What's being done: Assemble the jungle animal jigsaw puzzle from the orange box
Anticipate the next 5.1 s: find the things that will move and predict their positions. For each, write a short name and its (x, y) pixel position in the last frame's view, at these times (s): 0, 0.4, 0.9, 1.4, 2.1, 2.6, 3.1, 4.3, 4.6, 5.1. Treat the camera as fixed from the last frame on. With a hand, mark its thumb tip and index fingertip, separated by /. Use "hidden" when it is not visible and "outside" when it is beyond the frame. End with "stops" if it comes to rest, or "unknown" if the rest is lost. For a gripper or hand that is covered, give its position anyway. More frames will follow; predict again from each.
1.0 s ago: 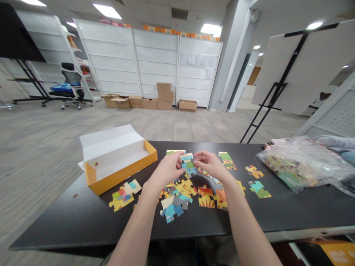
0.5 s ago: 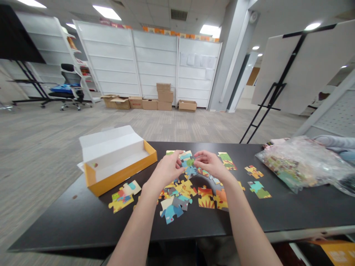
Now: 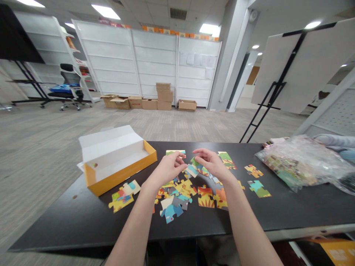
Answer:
green, teal and cream puzzle piece: (192, 168) (193, 160) (192, 158) (191, 164) (188, 155) (184, 152) (215, 154) stops
left hand: (188, 165)/(187, 160) (190, 167)/(190, 155) (187, 161)/(188, 153) (188, 159)/(186, 149) (189, 158)/(186, 151) (186, 158)/(185, 144) (212, 158)/(214, 152) (214, 158)/(214, 152) (215, 157)/(214, 152) (195, 163)/(195, 159)
right hand: (195, 158)/(193, 155) (198, 149)/(197, 152) (197, 153)/(196, 154) (192, 167)/(191, 160) (192, 164)/(193, 153) (197, 163)/(197, 159) (230, 162)/(225, 161) (227, 164)/(222, 163) (227, 164)/(222, 163) (223, 163)/(220, 162)

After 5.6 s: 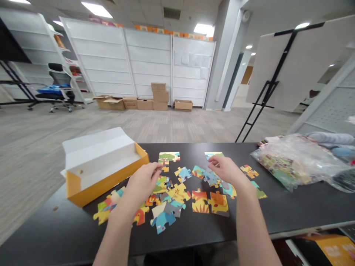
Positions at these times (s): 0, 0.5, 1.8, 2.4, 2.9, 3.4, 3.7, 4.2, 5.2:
green and turquoise edge puzzle piece: (260, 192) (260, 192) (260, 192) (260, 192) (260, 192) (260, 192) (260, 192) (253, 189) (243, 179)
yellow and blue puzzle piece: hidden hidden (170, 187) (169, 185) (181, 171) (193, 180) (192, 177) (196, 181) hidden
left hand: (158, 172)/(162, 169) (161, 192)/(161, 176) (142, 196)/(144, 178) (131, 180)/(136, 177) (181, 183)/(181, 163) (193, 193)/(196, 174) (192, 187)/(193, 170) (193, 190)/(196, 174) (193, 202)/(194, 185)
right hand: (209, 165)/(207, 163) (196, 170)/(194, 168) (168, 198)/(164, 182) (169, 192)/(165, 182) (184, 172)/(181, 165) (196, 177)/(194, 168) (231, 172)/(233, 170) (253, 192)/(252, 180) (245, 173)/(244, 170)

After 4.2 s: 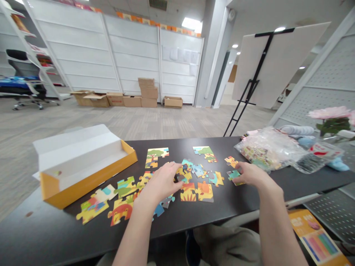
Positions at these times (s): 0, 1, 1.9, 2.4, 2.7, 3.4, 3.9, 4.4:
green and turquoise edge puzzle piece: (235, 177) (226, 168) (187, 164) (174, 166) (175, 166) (168, 168) (148, 170) (131, 184)
blue and cream elephant puzzle piece: (158, 211) (158, 211) (158, 211) (158, 211) (153, 213) (145, 213) stops
left hand: (181, 181)/(184, 167) (181, 193)/(183, 177) (165, 179)/(165, 172) (154, 184)/(152, 177) (161, 189)/(162, 180) (165, 178)/(167, 161) (147, 177)/(144, 168) (131, 187)/(134, 174)
right hand: (235, 179)/(235, 169) (227, 162)/(227, 161) (189, 158)/(189, 156) (177, 160)/(176, 158) (177, 160)/(176, 159) (173, 161)/(174, 159) (183, 158)/(184, 156) (193, 160)/(193, 158)

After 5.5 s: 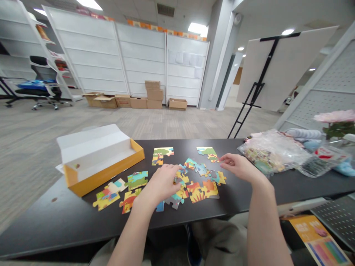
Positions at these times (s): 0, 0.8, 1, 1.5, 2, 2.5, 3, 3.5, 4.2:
yellow and orange patterned puzzle piece: (235, 162) (235, 162) (235, 162) (235, 162) (235, 162) (235, 162) (235, 163) (235, 163) (208, 159)
yellow, teal and gray puzzle piece: (219, 177) hidden hidden hidden (219, 176) (210, 176) (200, 176) stops
orange puzzle piece with yellow leaves: (196, 192) (196, 191) (196, 191) (197, 193) (199, 192) (204, 198) stops
orange, yellow and gray corner puzzle piece: (211, 189) (210, 188) (209, 188) (208, 187) (209, 189) (216, 196) (219, 195) stops
left hand: (179, 183)/(183, 171) (198, 200)/(199, 182) (198, 200)/(199, 184) (199, 200)/(202, 192) (199, 199)/(202, 196) (205, 206)/(208, 201) (209, 206)/(210, 199) (209, 204)/(210, 198) (190, 179)/(191, 170)
right hand: (222, 164)/(221, 163) (212, 199)/(206, 184) (212, 199)/(205, 183) (212, 198)/(202, 184) (223, 186)/(217, 172) (214, 181)/(209, 172) (218, 166)/(217, 163) (236, 167)/(239, 163) (210, 155)/(212, 155)

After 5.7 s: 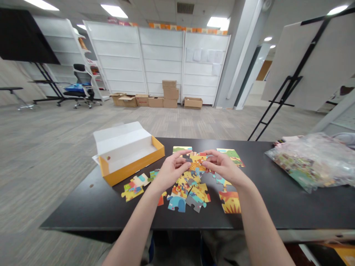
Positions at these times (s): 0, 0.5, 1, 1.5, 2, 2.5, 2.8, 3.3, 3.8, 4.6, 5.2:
yellow and orange patterned puzzle piece: (197, 160) (194, 160) (194, 162) (187, 157) (183, 161) (183, 162) (202, 174) (235, 185) (238, 185) (231, 191) (231, 191)
yellow, teal and gray puzzle piece: (222, 181) (222, 181) (222, 181) (223, 178) (223, 177) (222, 177) (219, 173) (233, 157) (232, 158) (207, 174) (195, 173)
left hand: (192, 164)/(191, 153) (192, 168)/(188, 158) (189, 163)/(187, 161) (187, 160)/(181, 155) (181, 164)/(178, 156) (182, 167)/(180, 157) (202, 176)/(200, 168) (235, 189)/(235, 178) (234, 182)/(232, 178) (203, 177)/(199, 168) (194, 174)/(192, 163)
right hand: (201, 163)/(201, 158) (199, 164)/(196, 156) (203, 164)/(200, 154) (224, 184)/(224, 174) (226, 183)/(227, 174) (225, 182)/(229, 173) (222, 172)/(227, 169) (236, 150)/(236, 148) (232, 149)/(233, 149) (201, 165)/(205, 164) (200, 167)/(201, 165)

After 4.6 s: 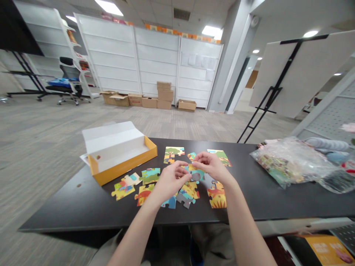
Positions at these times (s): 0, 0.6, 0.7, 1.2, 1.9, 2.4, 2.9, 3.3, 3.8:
yellow, teal and gray puzzle piece: (196, 172) (186, 171) (186, 171) (194, 165) (191, 163) (180, 160) (175, 168) (182, 165) (183, 164)
blue and cream elephant puzzle piece: (170, 202) (170, 202) (170, 202) (169, 199) (179, 204) (176, 202) stops
left hand: (193, 175)/(190, 167) (185, 172)/(183, 163) (183, 173)/(182, 163) (175, 204)/(174, 182) (184, 202)/(184, 187) (175, 183)/(175, 175) (169, 173)/(168, 164) (174, 175)/(174, 169) (177, 174)/(177, 171)
right hand: (191, 164)/(195, 163) (190, 166)/(192, 164) (190, 167)/(192, 165) (198, 162)/(198, 161) (197, 163)/(196, 158) (185, 160)/(183, 155) (182, 167)/(179, 162) (189, 166)/(186, 161) (186, 166)/(185, 161)

